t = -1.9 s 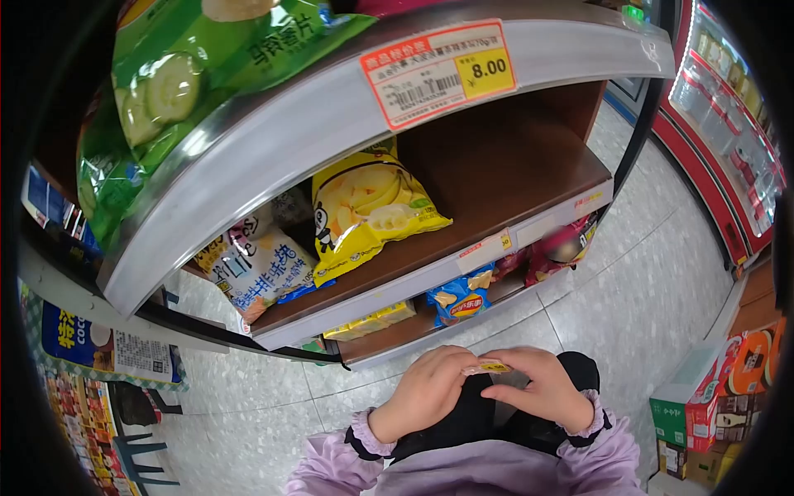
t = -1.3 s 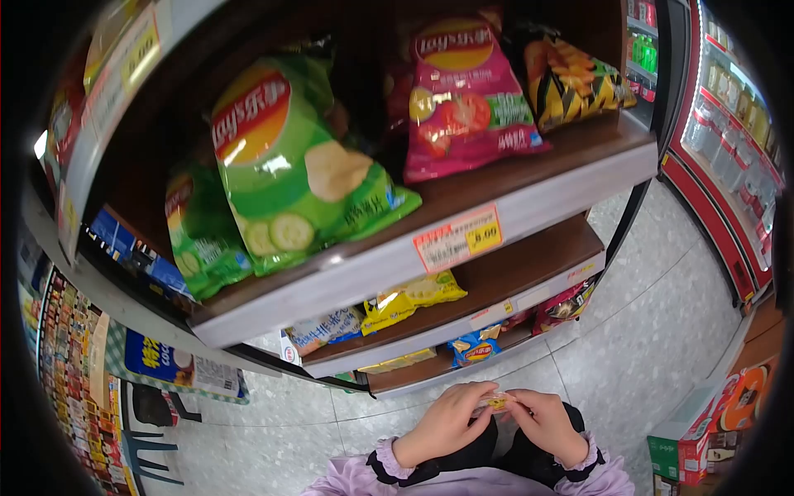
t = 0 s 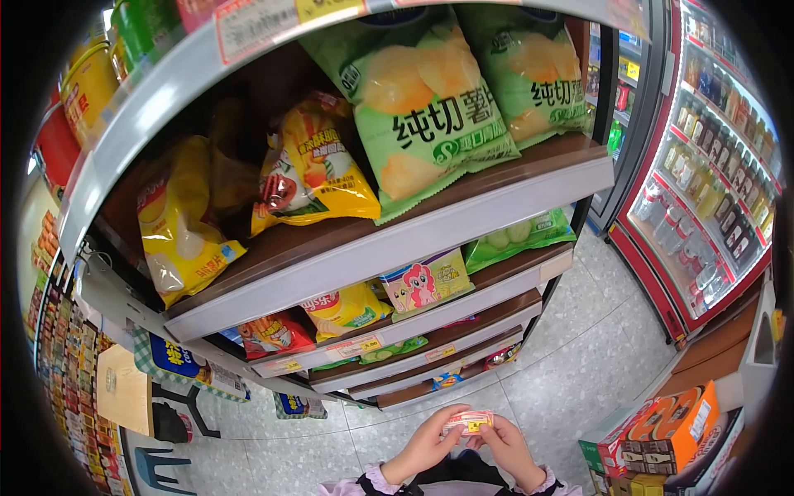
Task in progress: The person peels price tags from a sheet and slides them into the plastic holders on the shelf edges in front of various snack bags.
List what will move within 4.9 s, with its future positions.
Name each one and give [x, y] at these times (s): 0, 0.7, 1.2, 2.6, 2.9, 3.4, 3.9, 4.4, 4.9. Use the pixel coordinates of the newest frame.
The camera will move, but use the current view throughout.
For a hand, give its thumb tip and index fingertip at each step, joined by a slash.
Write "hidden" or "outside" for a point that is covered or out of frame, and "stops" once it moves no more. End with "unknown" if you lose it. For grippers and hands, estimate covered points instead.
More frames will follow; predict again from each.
stack of price tags: [469, 423] [463, 433] [479, 436] [482, 448] [474, 433] [450, 395] [445, 371] [478, 375] [541, 384]
8.00 price tag: [471, 424] [466, 435] [481, 438] [484, 449] [476, 434] [452, 398] [447, 374] [481, 376] [543, 384]
left hand: [464, 428]/[466, 408] [456, 439]/[461, 416] [479, 444]/[482, 419] [477, 455]/[483, 432] [469, 439]/[469, 417] [447, 401]/[450, 381] [438, 372]/[441, 347] [484, 378]/[495, 370] [547, 384]/[551, 367]
right hand: [482, 427]/[471, 423] [481, 450]/[472, 436] [509, 439]/[500, 427] [493, 463]/[503, 430] [495, 443]/[503, 417] [476, 397]/[471, 395] [470, 375]/[468, 375] [498, 375]/[497, 373] [553, 380]/[551, 376]

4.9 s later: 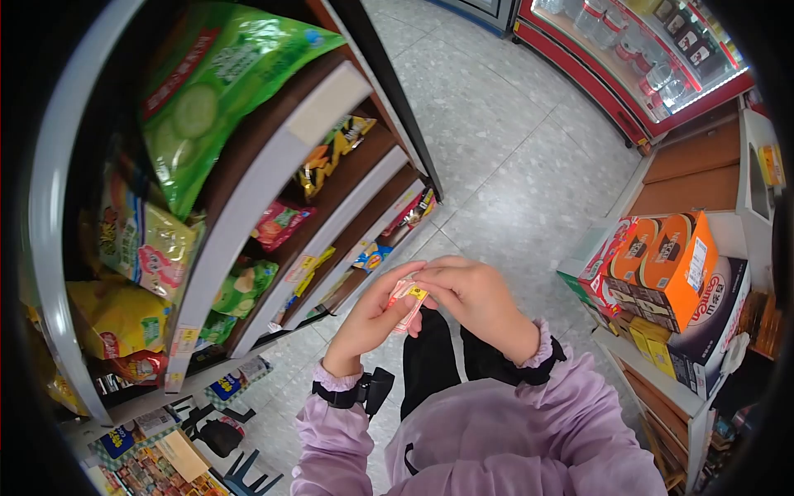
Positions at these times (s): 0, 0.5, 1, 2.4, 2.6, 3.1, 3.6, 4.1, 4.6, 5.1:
stack of price tags: [407, 301] [450, 283] [441, 274] [424, 244] [424, 241] [425, 238] [424, 233] stops
8.00 price tag: [411, 300] [455, 280] [451, 268] [432, 232] [434, 232] [429, 229] [425, 222] stops
left hand: [416, 300]/[422, 263] [456, 276]/[460, 266] [447, 272]/[447, 265] [426, 246]/[428, 240] [425, 243]/[427, 236] [423, 242]/[425, 233] [421, 237]/[421, 228] stops
right hand: [427, 288]/[423, 281] [468, 271]/[470, 266] [464, 264]/[463, 260] [439, 225]/[439, 224] [440, 225]/[440, 224] [437, 225]/[436, 223] [435, 219]/[434, 219] stops

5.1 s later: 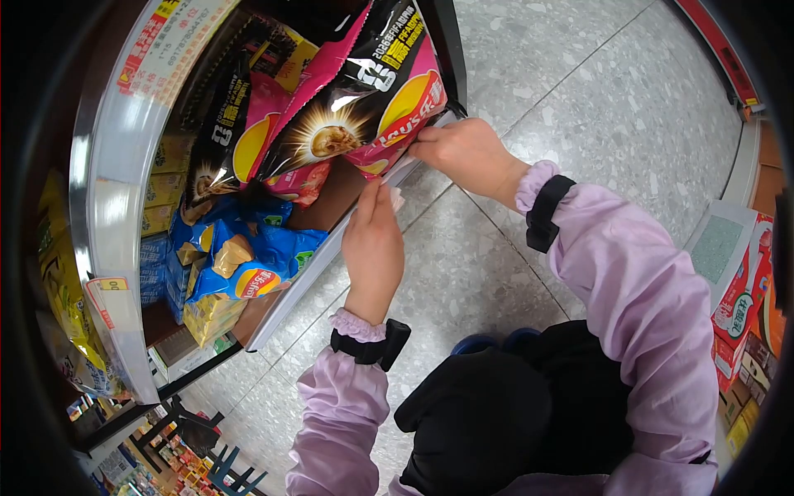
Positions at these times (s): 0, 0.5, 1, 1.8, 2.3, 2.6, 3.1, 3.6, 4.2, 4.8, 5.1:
stack of price tags: [396, 200] [391, 202] [390, 202] [390, 201] [400, 200] [407, 199] [410, 194] [415, 201] [420, 202] [422, 205] [424, 207]
left hand: [385, 213]/[383, 186] [380, 214]/[377, 189] [380, 212]/[378, 189] [380, 213]/[378, 188] [389, 212]/[388, 185] [395, 213]/[394, 185] [398, 210]/[394, 183] [402, 218]/[401, 188] [402, 213]/[406, 189] [407, 219]/[408, 192] [408, 221]/[409, 195]
right hand: [430, 156]/[429, 158] [438, 155]/[430, 152] [449, 154]/[429, 148] [450, 158]/[430, 148] [450, 161]/[436, 154] [452, 162]/[437, 152] [440, 150]/[428, 134] [444, 146]/[432, 138] [445, 144]/[432, 139] [446, 149]/[435, 144] [443, 151]/[433, 147]

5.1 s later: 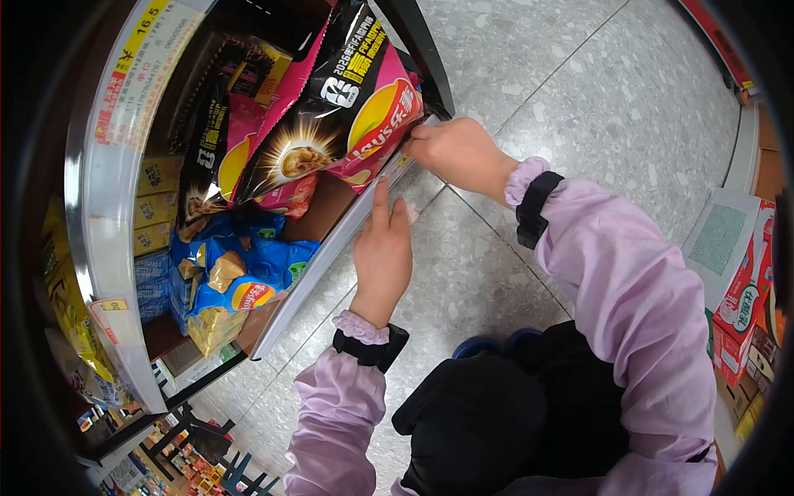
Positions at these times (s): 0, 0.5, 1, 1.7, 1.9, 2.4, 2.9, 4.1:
stack of price tags: [412, 213] [415, 208] [417, 204] hidden hidden hidden [407, 219] [261, 380]
8.00 price tag: [397, 167] [396, 167] [398, 166] [394, 173] [390, 175] [391, 177] [385, 185] hidden
left hand: [397, 228]/[396, 202] [401, 224]/[399, 197] [400, 217]/[402, 193] [396, 228]/[398, 202] [394, 232]/[396, 207] [398, 227]/[398, 203] [397, 232]/[400, 207] [272, 405]/[254, 315]
right hand: [427, 156]/[417, 153] [423, 155]/[417, 151] [425, 154]/[422, 150] [424, 165]/[415, 160] [418, 178]/[399, 172] [419, 179]/[395, 172] [417, 180]/[396, 176] [282, 372]/[308, 351]

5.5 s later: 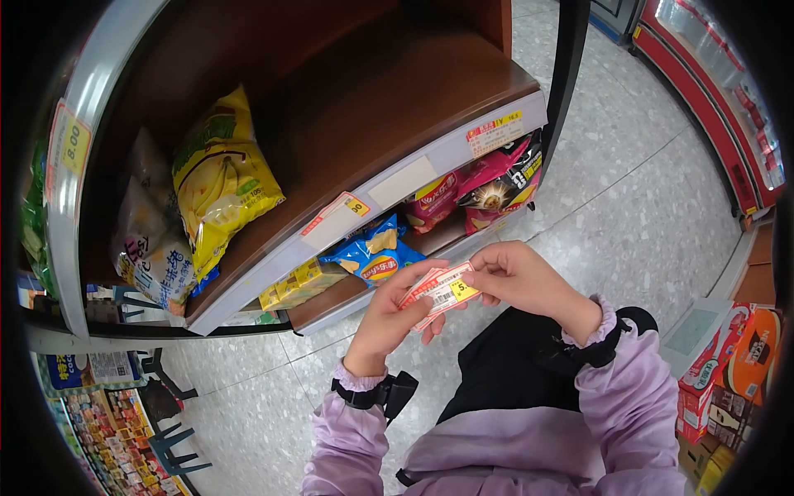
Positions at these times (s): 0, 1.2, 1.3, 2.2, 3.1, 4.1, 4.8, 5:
stack of price tags: [434, 289] [445, 267] [446, 265] [505, 310] [636, 387] hidden hidden hidden
5.00 price tag: [447, 289] [461, 265] [462, 265] [518, 311] [646, 391] hidden hidden hidden
left hand: [435, 302]/[445, 262] [451, 284]/[460, 227] [452, 285]/[461, 227] [504, 332]/[523, 260] [615, 428]/[679, 312] unknown
right hand: [463, 280]/[468, 284] [490, 252]/[492, 242] [491, 252]/[492, 238] [541, 297]/[535, 288] [665, 379]/[658, 358] unknown

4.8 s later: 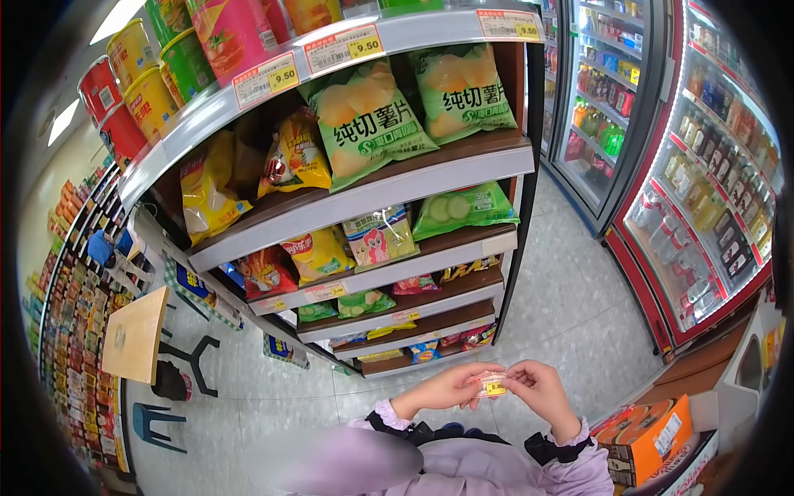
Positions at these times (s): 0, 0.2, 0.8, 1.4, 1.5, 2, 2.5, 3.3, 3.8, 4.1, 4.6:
stack of price tags: [489, 384] [490, 386] [468, 377] [410, 366] [389, 359] [319, 337] [309, 337] [291, 302] [301, 296] stops
5.00 price tag: [493, 387] [494, 389] [482, 380] [429, 372] [410, 365] [342, 344] [327, 343] [326, 295] [313, 281] stops
left hand: [481, 387]/[504, 367] [483, 388]/[504, 372] [470, 378]/[483, 368] [413, 367]/[426, 359] [393, 361]/[405, 353] [326, 341]/[337, 333] [314, 340]/[323, 332] [294, 303]/[300, 293] [296, 303]/[303, 283] stops
right hand: [503, 384]/[506, 378] [502, 387]/[506, 382] [496, 376]/[500, 374] [448, 368]/[449, 365] [428, 362]/[430, 359] [357, 341]/[360, 339] [341, 341]/[344, 340] [337, 294]/[338, 290] [329, 286]/[323, 280] [332, 287]/[327, 278] [336, 286]/[327, 275]

